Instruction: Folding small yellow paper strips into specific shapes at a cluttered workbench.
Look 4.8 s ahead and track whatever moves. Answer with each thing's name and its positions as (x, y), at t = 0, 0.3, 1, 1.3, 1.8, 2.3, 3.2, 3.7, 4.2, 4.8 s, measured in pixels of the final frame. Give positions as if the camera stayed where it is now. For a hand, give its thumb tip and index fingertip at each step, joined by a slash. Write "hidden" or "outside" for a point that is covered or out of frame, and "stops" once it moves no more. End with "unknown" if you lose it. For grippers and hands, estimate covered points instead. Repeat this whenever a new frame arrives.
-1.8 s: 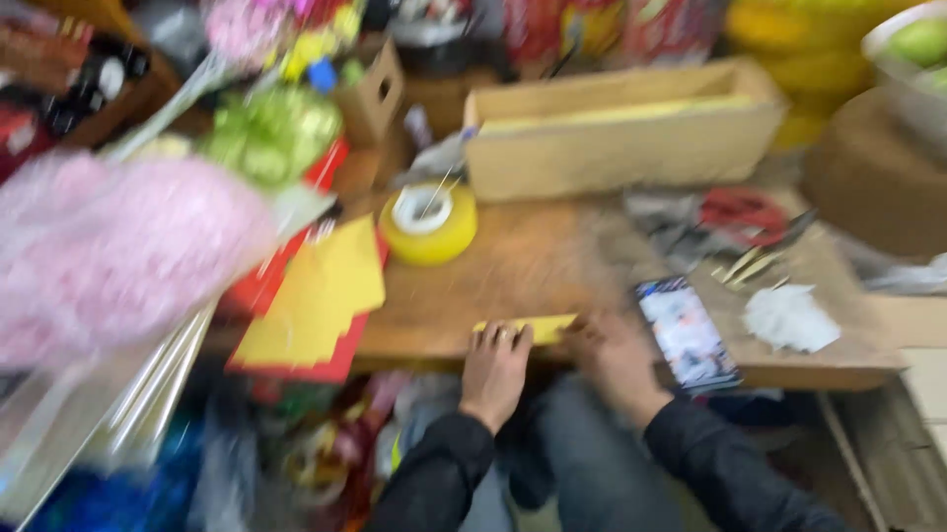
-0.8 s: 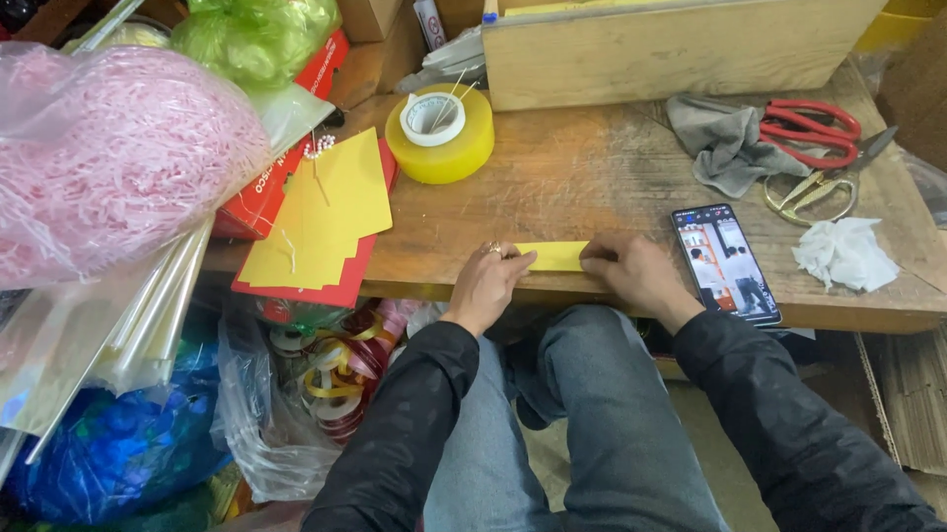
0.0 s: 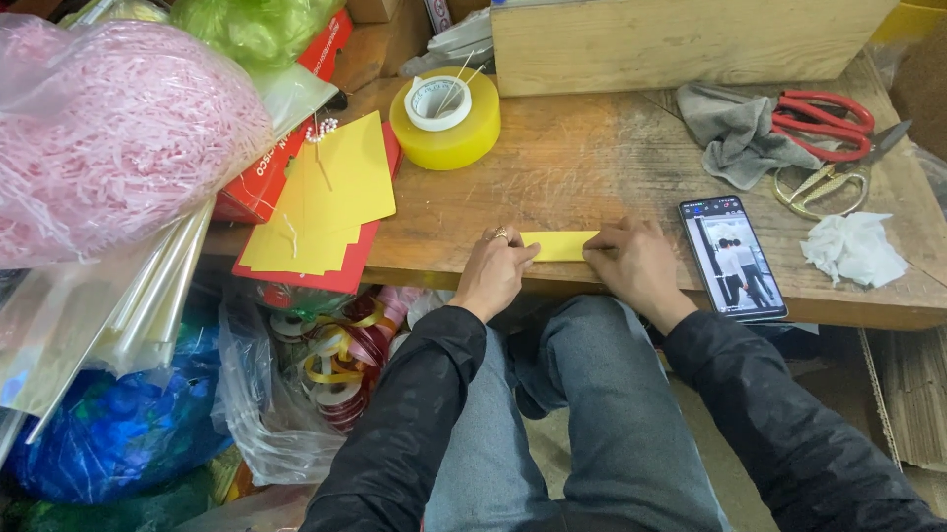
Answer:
yellow paper strip: (556, 245) (557, 244) (561, 247) (558, 247) (558, 248) (537, 272) (564, 229) (553, 254) stops
left hand: (528, 260)/(539, 250) (529, 259)/(539, 255) (526, 268)/(534, 252) (585, 289)/(583, 252) (512, 281)/(507, 255) (528, 288)/(537, 303) (537, 248)/(548, 216) (530, 273)/(534, 261) (527, 262)/(532, 253) (528, 264)/(533, 256)
right hand: (591, 257)/(587, 248) (551, 278)/(548, 260) (604, 280)/(604, 267) (605, 278)/(603, 262) (609, 274)/(608, 262) (583, 295)/(585, 288) (587, 240)/(579, 233) (589, 271)/(587, 262) (585, 250)/(583, 242) (583, 254)/(584, 245)

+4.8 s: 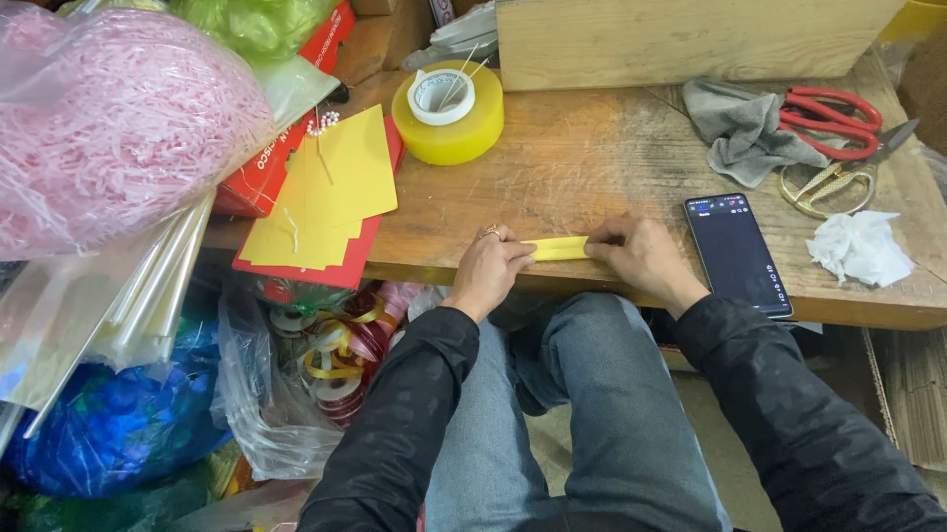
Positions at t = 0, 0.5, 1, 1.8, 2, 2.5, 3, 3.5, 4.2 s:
yellow paper strip: (555, 248) (551, 249) (562, 249) (559, 250) (562, 251) (531, 288) (542, 256) (569, 244) (563, 252)
left hand: (531, 260)/(536, 252) (531, 262)/(540, 260) (530, 262)/(534, 259) (518, 271)/(515, 249) (521, 270)/(513, 247) (543, 268)/(527, 278) (556, 278)/(543, 279) (550, 257)/(553, 237) (543, 264)/(550, 255)
right hand: (587, 251)/(588, 241) (559, 274)/(554, 258) (598, 270)/(597, 255) (609, 272)/(619, 267) (609, 268)/(617, 260) (585, 314)/(591, 299) (593, 290)/(593, 244) (601, 257)/(600, 241) (592, 257)/(586, 256)

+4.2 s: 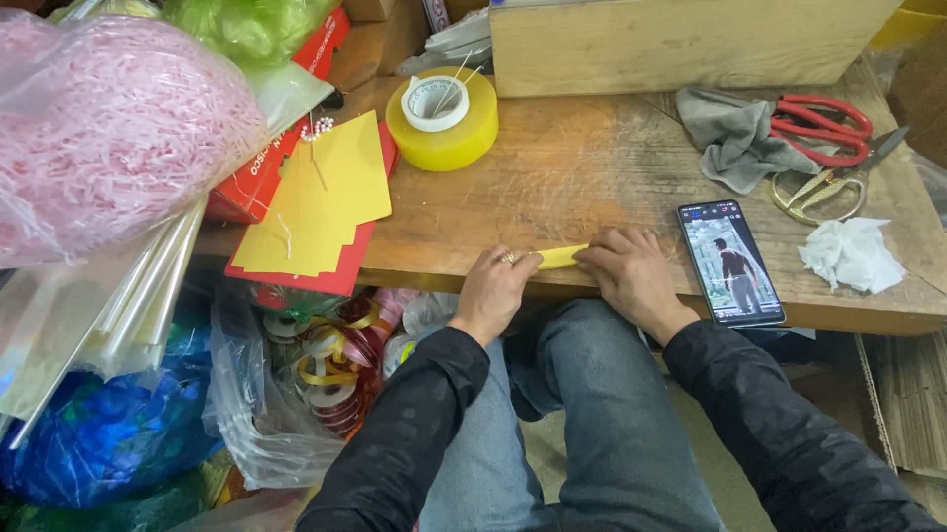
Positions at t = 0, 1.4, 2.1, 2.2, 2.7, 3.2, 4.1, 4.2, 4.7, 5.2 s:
yellow paper strip: (555, 257) (549, 254) (558, 254) (559, 253) (555, 255) (531, 272) (556, 275) (560, 267) (562, 249) (557, 255)
left hand: (535, 269)/(542, 261) (533, 261)/(538, 256) (531, 265)/(534, 260) (531, 265)/(535, 257) (517, 285)/(515, 260) (529, 281)/(506, 296) (550, 285)/(551, 275) (547, 276)/(553, 256) (541, 258)/(543, 254) (543, 258)/(540, 260)
right hand: (584, 263)/(578, 261) (576, 251)/(574, 242) (595, 267)/(595, 252) (597, 265)/(596, 251) (599, 267)/(597, 252) (579, 291)/(582, 279) (583, 292)/(568, 267) (592, 270)/(580, 268) (585, 258)/(586, 247) (580, 256)/(580, 253)

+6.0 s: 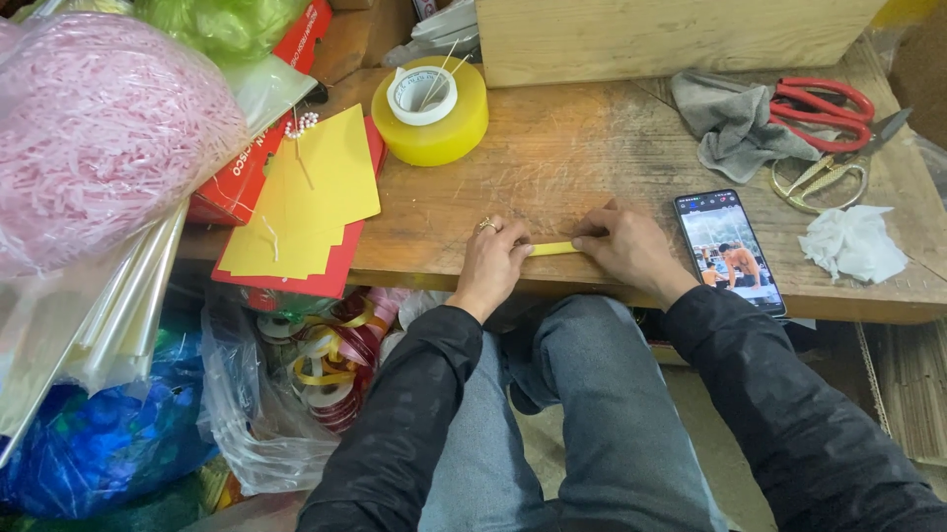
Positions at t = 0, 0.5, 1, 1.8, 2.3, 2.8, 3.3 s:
yellow paper strip: (550, 248) (552, 258) (524, 346) (543, 506) (531, 484) (553, 487) (509, 525)
left hand: (531, 248)/(529, 244) (527, 255)/(526, 255) (558, 369)/(557, 349) (485, 432)/(500, 430) (476, 420)/(499, 438) (494, 460)/(517, 434) (447, 473)/(463, 469)
right hand: (577, 246)/(579, 235) (574, 275)/(579, 253) (550, 376)/(543, 378) (569, 531)/outside (565, 523)/(573, 513) (581, 494)/(583, 479) outside

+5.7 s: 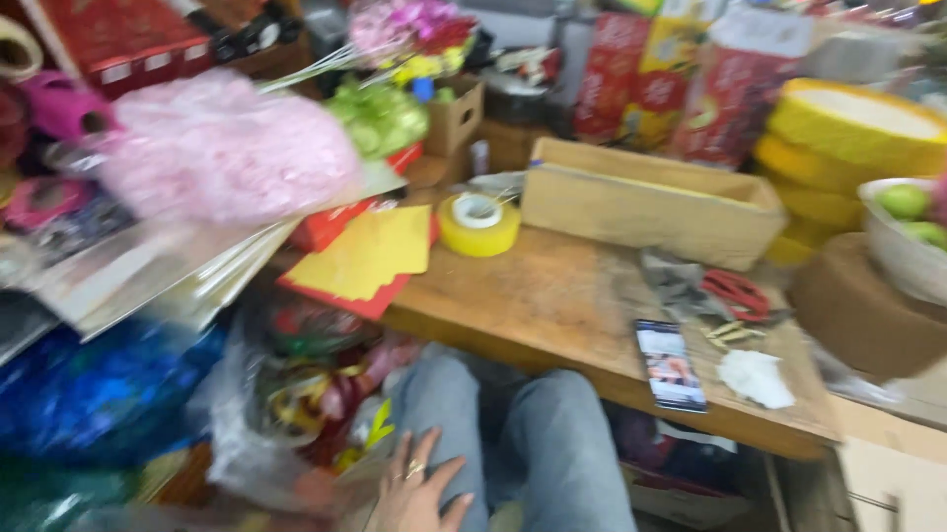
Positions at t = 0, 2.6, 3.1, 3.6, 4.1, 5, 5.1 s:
yellow paper sheet: (360, 254) (514, 292) (556, 292) (541, 288) stops
left hand: (468, 496)/(463, 460) (541, 334)/(550, 330) (568, 343)/(575, 335) (527, 337)/(526, 329) (539, 334)/(537, 314) (558, 373)/(543, 324) (558, 374)/(543, 324)

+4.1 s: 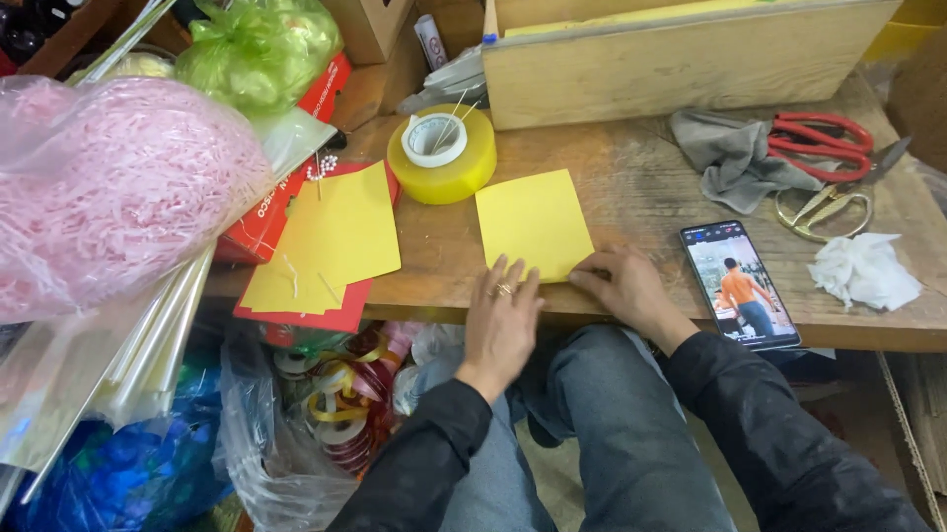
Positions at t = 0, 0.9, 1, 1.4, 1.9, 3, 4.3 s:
yellow paper sheet: (534, 228) (533, 229) (533, 229) (532, 230) (531, 229) (527, 232) (517, 267)
left hand: (548, 300)/(539, 273) (584, 342)/(551, 279) (584, 344)/(551, 280) (581, 343)/(550, 280) (576, 348)/(550, 280) (563, 342)/(518, 287) (501, 301)/(483, 302)
right hand: (571, 278)/(574, 273) (559, 323)/(567, 280) (559, 324)/(567, 280) (559, 324)/(565, 281) (561, 309)/(559, 280) (599, 297)/(600, 275) (594, 350)/(588, 332)

